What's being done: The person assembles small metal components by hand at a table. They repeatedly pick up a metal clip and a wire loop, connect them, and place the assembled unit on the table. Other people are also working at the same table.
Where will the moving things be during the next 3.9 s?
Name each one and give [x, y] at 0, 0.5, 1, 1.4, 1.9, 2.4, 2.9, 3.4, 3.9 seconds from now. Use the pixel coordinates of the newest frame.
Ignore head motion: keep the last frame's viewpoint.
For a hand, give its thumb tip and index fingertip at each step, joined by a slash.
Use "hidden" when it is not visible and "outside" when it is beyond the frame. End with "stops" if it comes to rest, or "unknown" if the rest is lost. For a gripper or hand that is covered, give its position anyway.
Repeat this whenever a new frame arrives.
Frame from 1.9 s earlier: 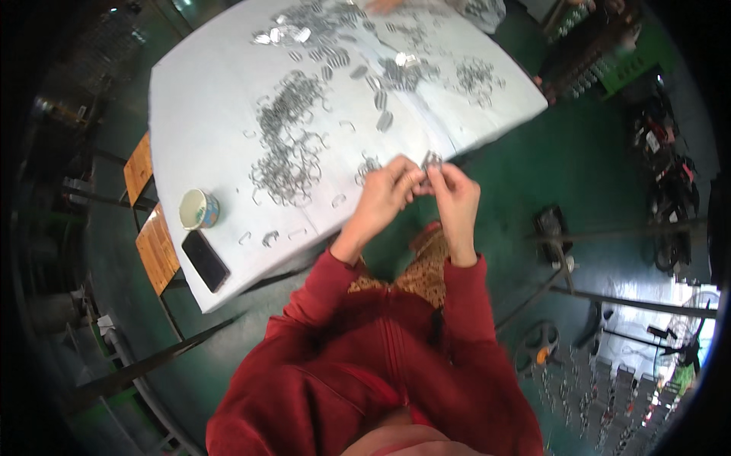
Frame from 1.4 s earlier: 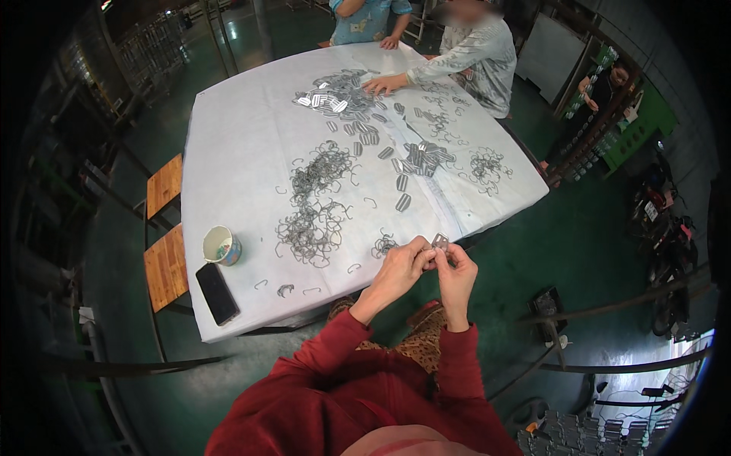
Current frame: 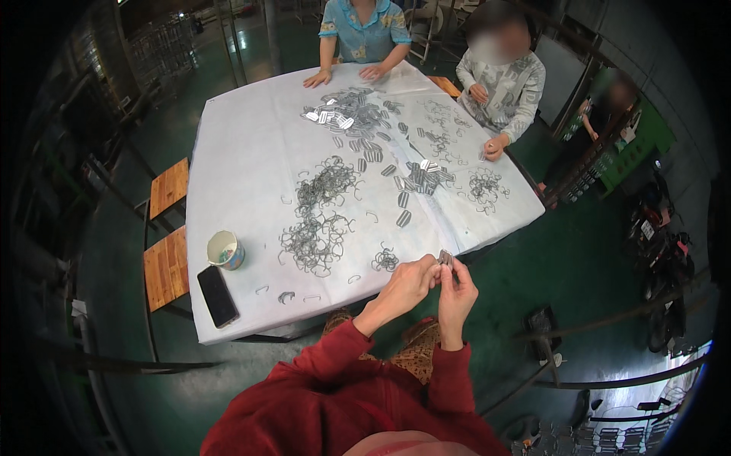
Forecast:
slotted oval metal clip: [445, 259] [451, 265] [479, 277] [457, 266] [448, 260] [449, 261] [444, 257] [446, 262] [448, 269]
bent wire loop: hidden hidden [446, 333] [410, 274] [377, 222] stops
left hand: [435, 267]/[431, 273] [438, 276]/[436, 279] [430, 324]/[432, 328] [380, 220]/[376, 219] [431, 256]/[436, 245] [439, 274]/[444, 266] [437, 268]/[438, 259] [443, 269]/[449, 257] [440, 279]/[444, 272]
right hand: [445, 266]/[447, 257] [449, 271]/[447, 265] [479, 277]/[478, 273] [457, 269]/[457, 265] [453, 263]/[448, 260] [454, 267]/[447, 263] [449, 263]/[442, 266] [448, 270]/[439, 272] [451, 274]/[445, 273]

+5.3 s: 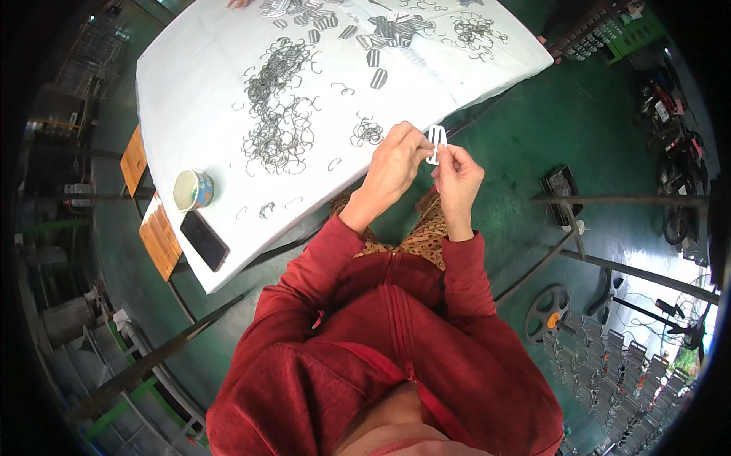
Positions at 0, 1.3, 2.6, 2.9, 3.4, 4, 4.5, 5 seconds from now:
slotted oval metal clip: [436, 142] [430, 145] [436, 136] [434, 135] [438, 140] [441, 137] [445, 140] [450, 134]
left hand: [427, 152]/[425, 147] [420, 147]/[421, 141] [422, 141]/[418, 136] [427, 137]/[430, 146] [429, 150]/[431, 145] [431, 145]/[433, 144] [433, 146]/[434, 139] [434, 139]/[434, 137]
right hand: [441, 145]/[436, 147] [434, 152]/[429, 153] [438, 147]/[433, 147] [436, 147]/[435, 141] [441, 153]/[441, 126] [441, 148]/[443, 123] [447, 150]/[450, 124] [449, 144]/[452, 118]

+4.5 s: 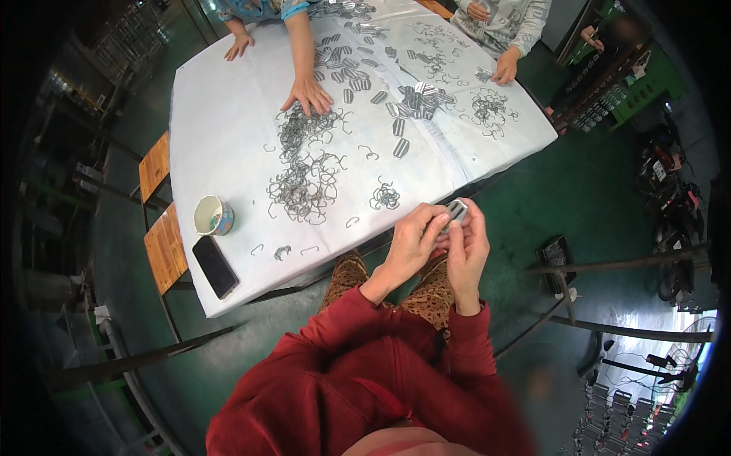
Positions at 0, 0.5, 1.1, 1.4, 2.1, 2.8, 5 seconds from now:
left hand: [445, 217]/[446, 211] [447, 211]/[446, 209] [450, 217]/[449, 207] [445, 212]/[444, 213] [450, 214]/[451, 206] [444, 219]/[447, 221] [451, 229]/[447, 227]
right hand: [456, 221]/[462, 199] [459, 216]/[463, 194] [462, 217]/[466, 194] [452, 218]/[458, 195] [463, 215]/[468, 192] [455, 214]/[463, 201] [463, 224]/[468, 214]

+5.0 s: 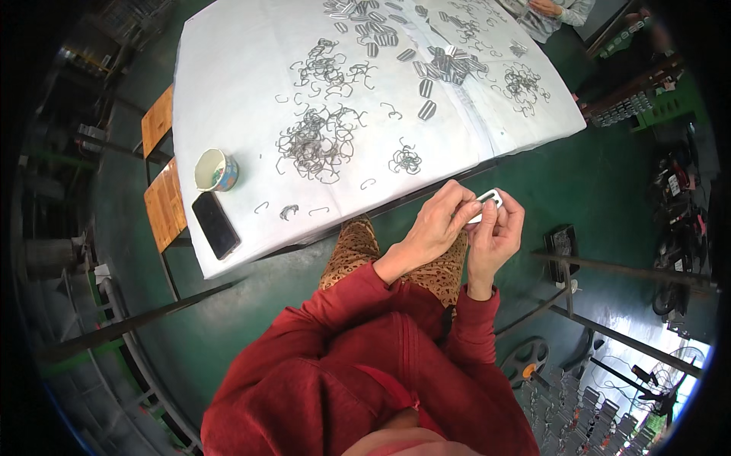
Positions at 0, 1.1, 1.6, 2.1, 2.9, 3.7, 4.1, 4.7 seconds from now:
slotted oval metal clip: [487, 203] [489, 203] [495, 202] [502, 204] [483, 200] [466, 178] [465, 186] [472, 174]
left hand: [477, 206]/[472, 203] [478, 205]/[476, 199] [482, 204]/[481, 198] [487, 207]/[486, 199] [471, 193]/[474, 184] [455, 178]/[454, 171] [455, 185]/[453, 182] [464, 175]/[461, 171]
right hand: [491, 203]/[496, 192] [492, 202]/[502, 192] [498, 203]/[508, 193] [504, 204]/[515, 196] [489, 204]/[494, 191] [474, 176]/[474, 167] [470, 184]/[469, 175] [479, 171]/[475, 165]

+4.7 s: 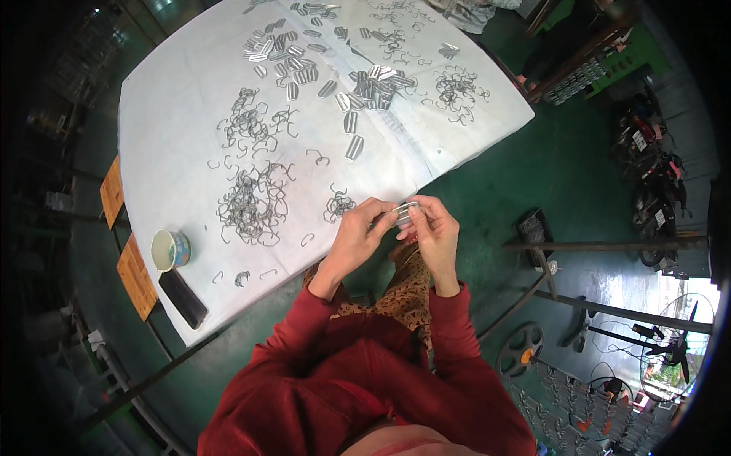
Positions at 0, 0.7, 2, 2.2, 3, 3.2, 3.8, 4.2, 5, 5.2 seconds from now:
slotted oval metal clip: [404, 213] [417, 250] hidden hidden hidden hidden hidden hidden hidden hidden
slotted oval metal clip: hidden hidden hidden hidden [408, 122] [425, 116] [458, 120] [442, 110] [412, 89] [413, 89]
bent wire loop: hidden hidden [336, 255] [332, 227] hidden hidden hidden hidden hidden hidden
left hand: [395, 217]/[393, 211] [407, 258]/[405, 248] [323, 256]/[325, 247] [330, 224]/[330, 227] [402, 119]/[402, 118] [416, 115]/[416, 111] [455, 122]/[450, 124] [435, 110]/[431, 113] [407, 88]/[400, 96] [410, 88]/[403, 90]
right hand: [411, 209]/[407, 202] [427, 244]/[422, 238] [550, 229]/[542, 212] [546, 185]/[536, 176] [413, 118]/[405, 118] [424, 115]/[418, 114] [461, 118]/[452, 117] [442, 106]/[435, 107] [413, 84]/[407, 86] [416, 83]/[409, 84]

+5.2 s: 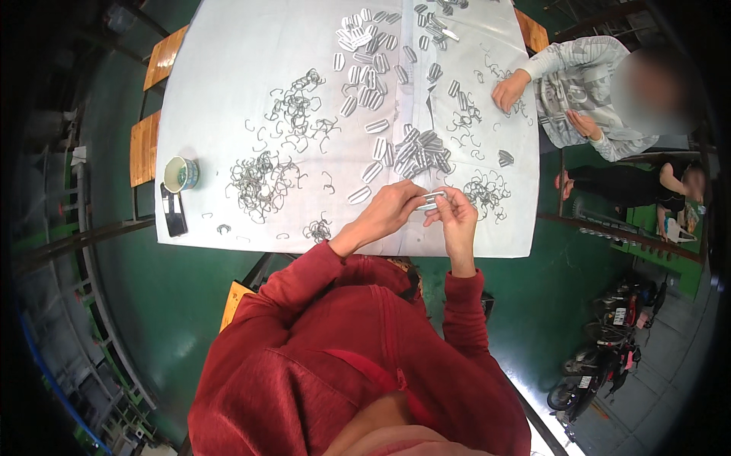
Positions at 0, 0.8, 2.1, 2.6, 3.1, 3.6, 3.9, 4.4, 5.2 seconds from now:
slotted oval metal clip: [431, 201] [418, 206] [432, 168] [405, 201] [423, 195] [403, 214] [407, 211] [406, 209] [416, 197]
left hand: [426, 202]/[423, 195] [412, 209]/[412, 202] [402, 174]/[409, 160] [401, 195]/[407, 187] [407, 203]/[420, 194] [400, 215]/[401, 208] [400, 215]/[401, 211] [395, 210]/[399, 207] [399, 208]/[408, 200]
right hand: [438, 196]/[434, 190] [429, 200]/[422, 197] [439, 167]/[437, 159] [413, 191]/[405, 185] [430, 191]/[422, 183] [410, 206]/[403, 199] [413, 203]/[405, 197] [410, 202]/[403, 195] [420, 188]/[415, 182]

